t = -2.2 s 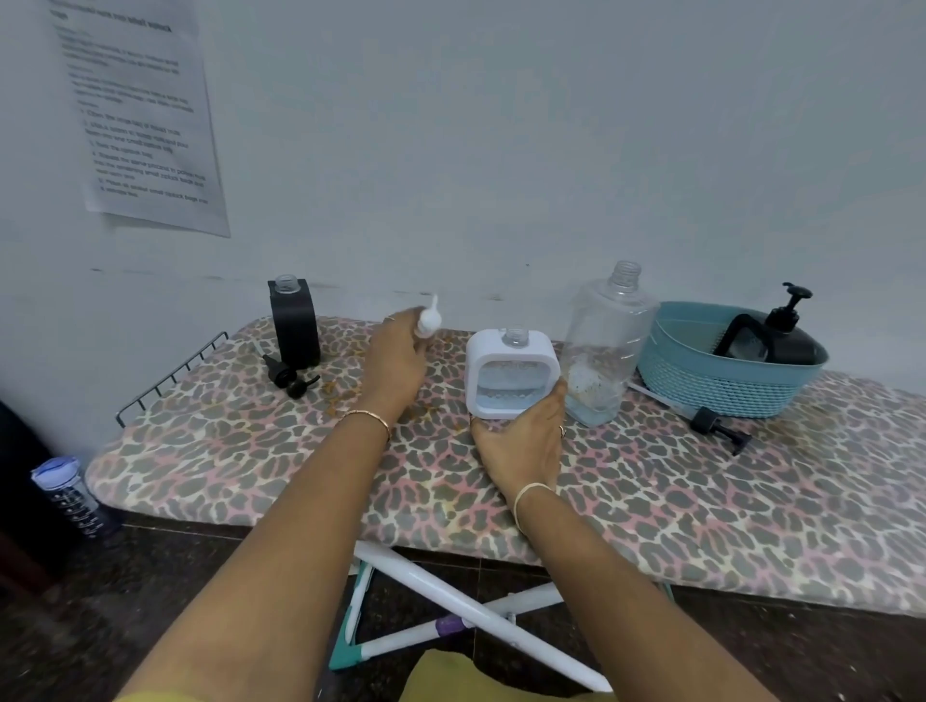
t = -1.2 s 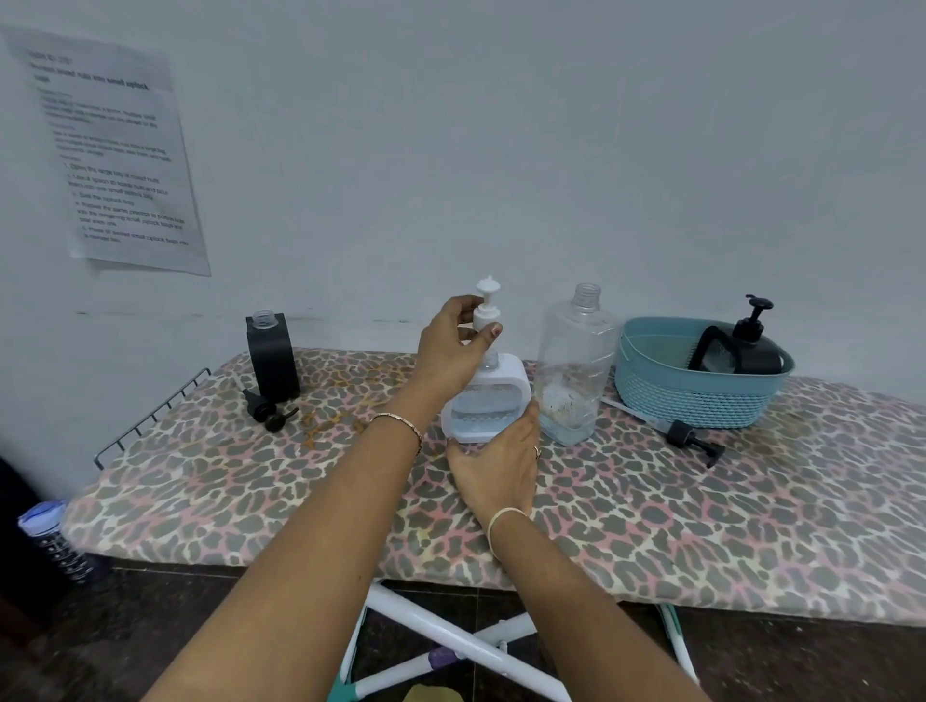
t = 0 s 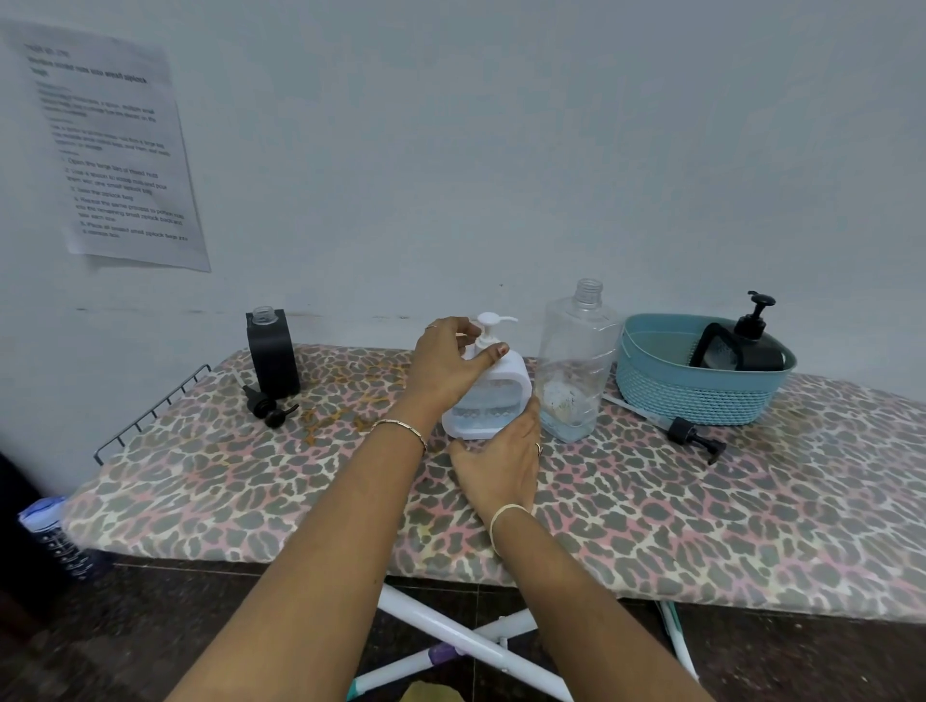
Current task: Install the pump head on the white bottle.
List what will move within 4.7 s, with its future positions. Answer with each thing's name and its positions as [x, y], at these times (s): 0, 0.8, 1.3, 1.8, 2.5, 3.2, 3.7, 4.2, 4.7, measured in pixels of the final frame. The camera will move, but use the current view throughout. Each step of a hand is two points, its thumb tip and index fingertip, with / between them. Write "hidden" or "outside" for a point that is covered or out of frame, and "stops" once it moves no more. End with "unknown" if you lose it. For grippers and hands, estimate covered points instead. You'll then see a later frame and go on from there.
left hand: [505, 346]/[478, 328] [501, 349]/[478, 339] [498, 346]/[471, 341] [490, 344]/[471, 340] [506, 345]/[490, 342] [492, 351]/[481, 333] [511, 346]/[475, 344] [502, 346]/[481, 340] [500, 346]/[479, 336]

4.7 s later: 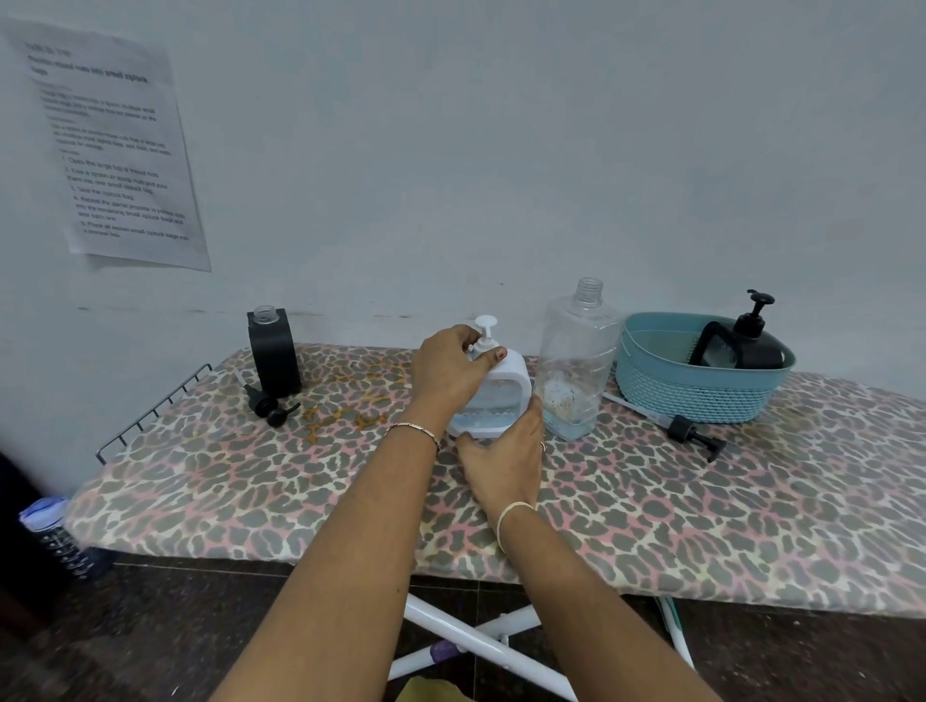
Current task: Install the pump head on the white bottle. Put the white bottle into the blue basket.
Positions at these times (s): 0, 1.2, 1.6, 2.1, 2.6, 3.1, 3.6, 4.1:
white pump head: [486, 333] [707, 289] [721, 242] [708, 301] [711, 308] stops
white square bottle: [492, 395] [702, 374] [711, 318] [704, 349] stops
left hand: [501, 345]/[480, 335] [745, 322]/[695, 304] [745, 265]/[714, 251] [724, 320]/[703, 309] [721, 332]/[701, 306] [704, 348]/[698, 321] [488, 370]/[485, 357] [296, 343]/[235, 327]
right hand: [458, 426]/[530, 395] [671, 398]/[716, 397] [700, 358]/[742, 335] [697, 362]/[737, 340] [698, 364]/[725, 353] [684, 395]/[708, 368] [520, 412]/[532, 393] [384, 379]/[384, 366]

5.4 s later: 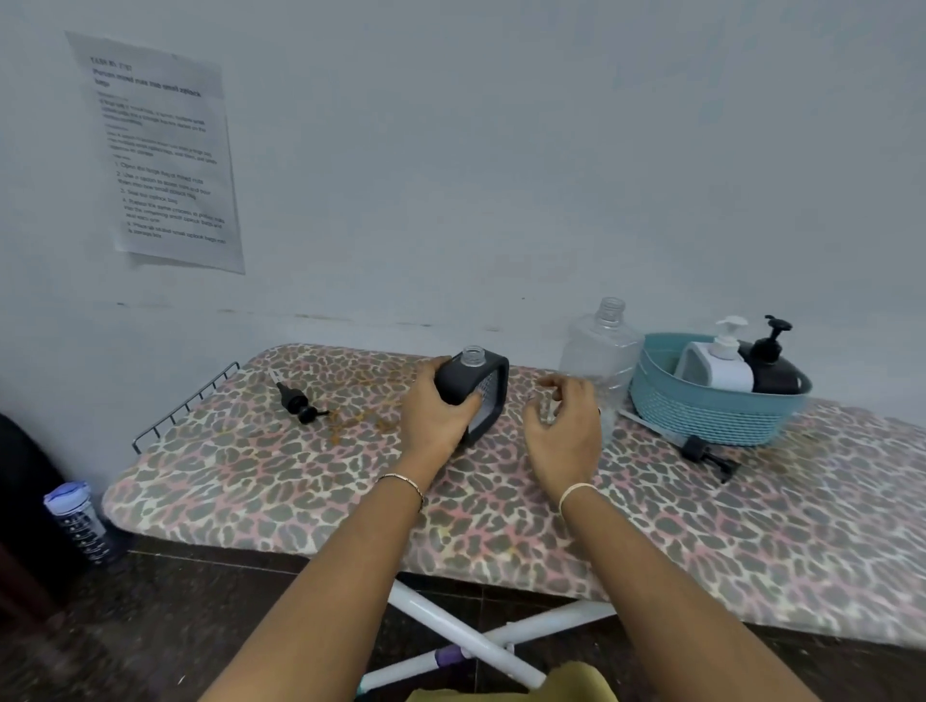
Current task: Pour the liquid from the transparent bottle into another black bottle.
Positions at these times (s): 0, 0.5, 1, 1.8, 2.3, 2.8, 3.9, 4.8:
large transparent bottle: [598, 365] [598, 374] [585, 351] [577, 364] [575, 364] [576, 357] [576, 343] [575, 340]
left hand: [478, 393]/[450, 361] [491, 412]/[458, 390] [486, 423]/[452, 399] [485, 426]/[451, 404] [485, 427]/[450, 403] stops
right hand: [533, 401]/[541, 383] [565, 393]/[635, 375] [560, 379]/[603, 345] [593, 390]/[570, 330] [595, 390]/[563, 331] [597, 384]/[560, 327] [599, 370]/[556, 318] [600, 369]/[556, 319]

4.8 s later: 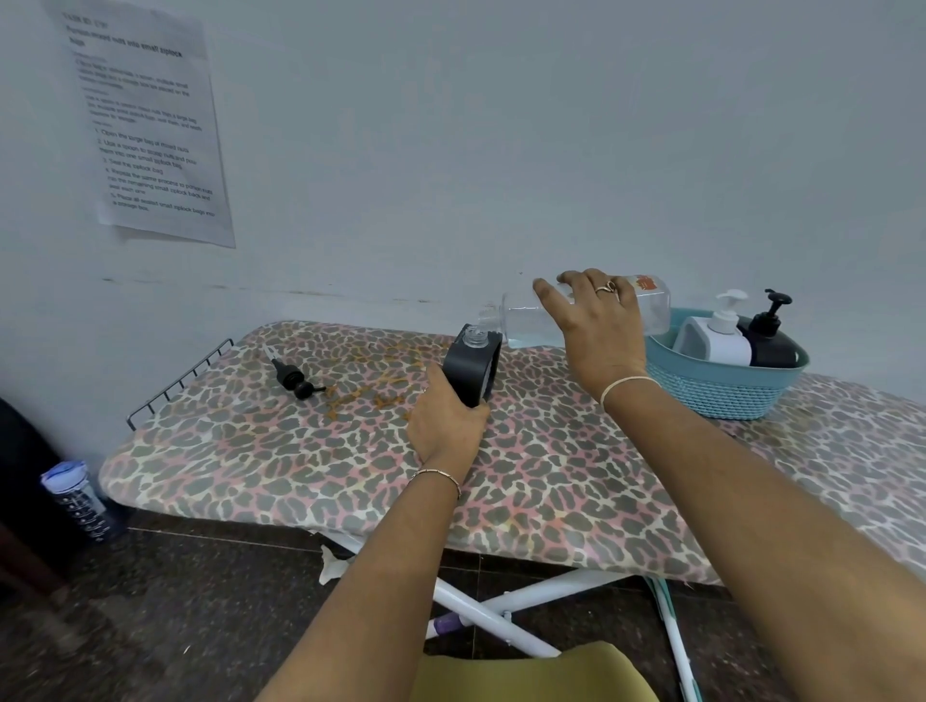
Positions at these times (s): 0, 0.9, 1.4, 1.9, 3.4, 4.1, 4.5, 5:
large transparent bottle: [574, 314] [574, 312] [574, 311] [574, 309] [576, 302] [574, 294] [573, 290] [569, 285]
left hand: [483, 401]/[442, 375] [487, 420]/[448, 384] stops
right hand: [599, 342]/[555, 292] [597, 338]/[555, 288] [599, 339]/[554, 287] [601, 339]/[553, 288] [597, 324]/[549, 278] [596, 313]/[547, 275] [597, 317]/[545, 275] [593, 306]/[543, 271]

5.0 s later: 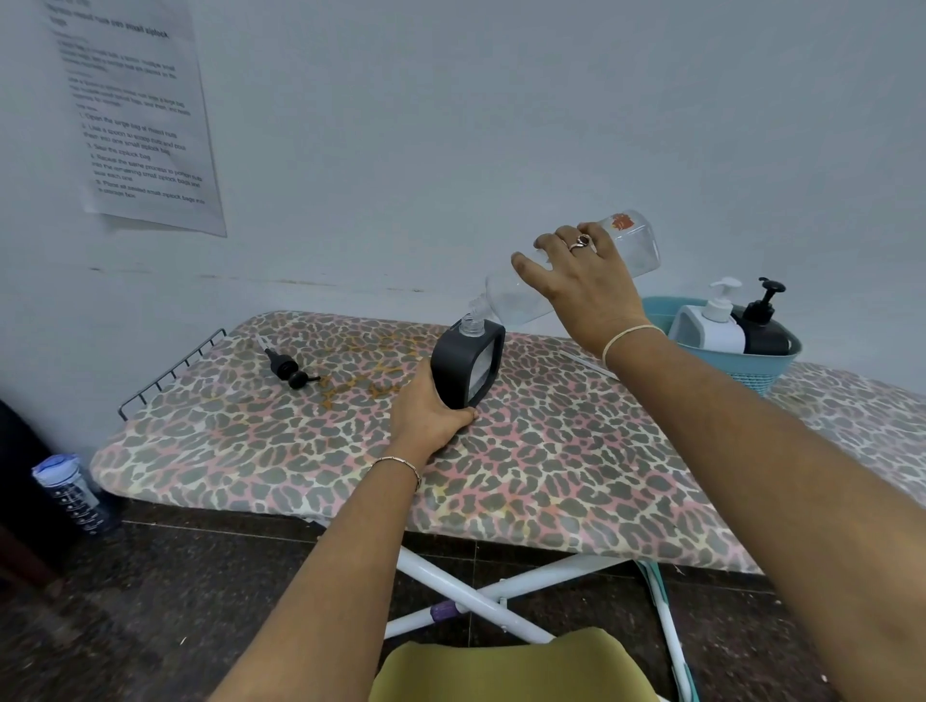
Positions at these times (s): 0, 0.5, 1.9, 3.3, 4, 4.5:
large transparent bottle: [564, 272] [562, 263] [542, 245] [579, 326] stops
left hand: [483, 412]/[445, 364] [480, 412]/[444, 364] [480, 411]/[441, 362] [470, 407]/[448, 354] [476, 398]/[436, 356] [450, 389]/[427, 350]
right hand: [588, 293]/[538, 258] [581, 276]/[532, 251] [543, 244]/[503, 239] [550, 331]/[589, 303] [552, 342]/[614, 313] [536, 376]/[603, 360]

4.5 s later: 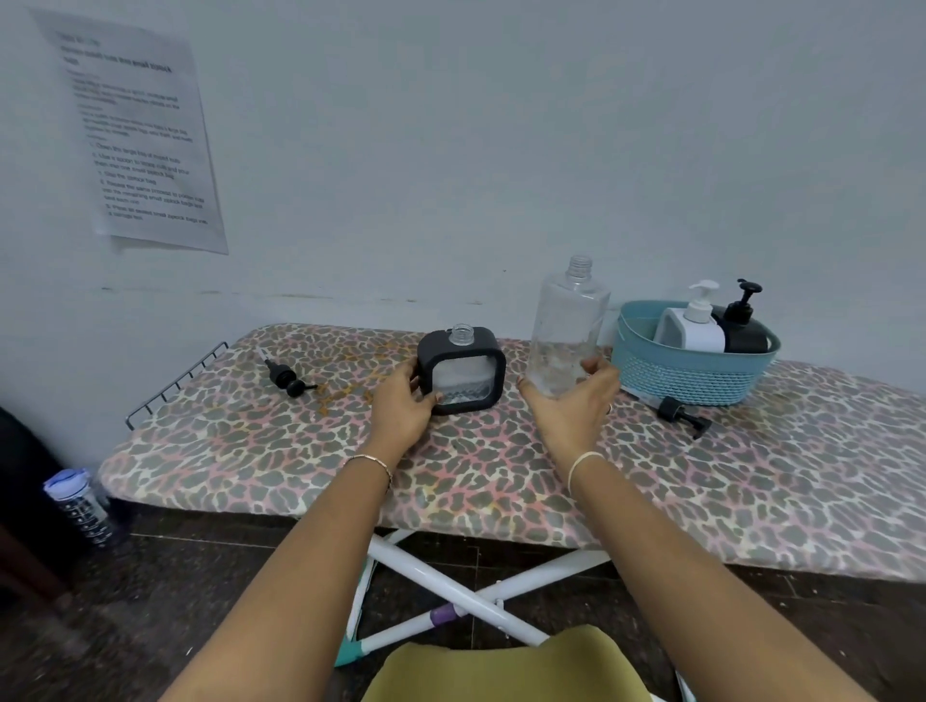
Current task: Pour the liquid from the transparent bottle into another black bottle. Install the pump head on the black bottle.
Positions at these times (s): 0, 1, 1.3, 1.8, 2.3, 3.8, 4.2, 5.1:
black pump head: [285, 378] [282, 374] [304, 374] [360, 270] [435, 241] [460, 317] stops
left hand: [440, 394]/[418, 357] [284, 392]/[296, 370] [292, 381]/[304, 375] [361, 261]/[353, 253] [427, 221]/[439, 227] [477, 326]/[475, 313] [477, 328]/[460, 308] [479, 314]/[457, 311]
right hand: [521, 379]/[586, 362] [423, 394]/[509, 345] [426, 395]/[506, 348] [427, 394]/[505, 350] [432, 395]/[507, 353] [434, 394]/[501, 356] stops

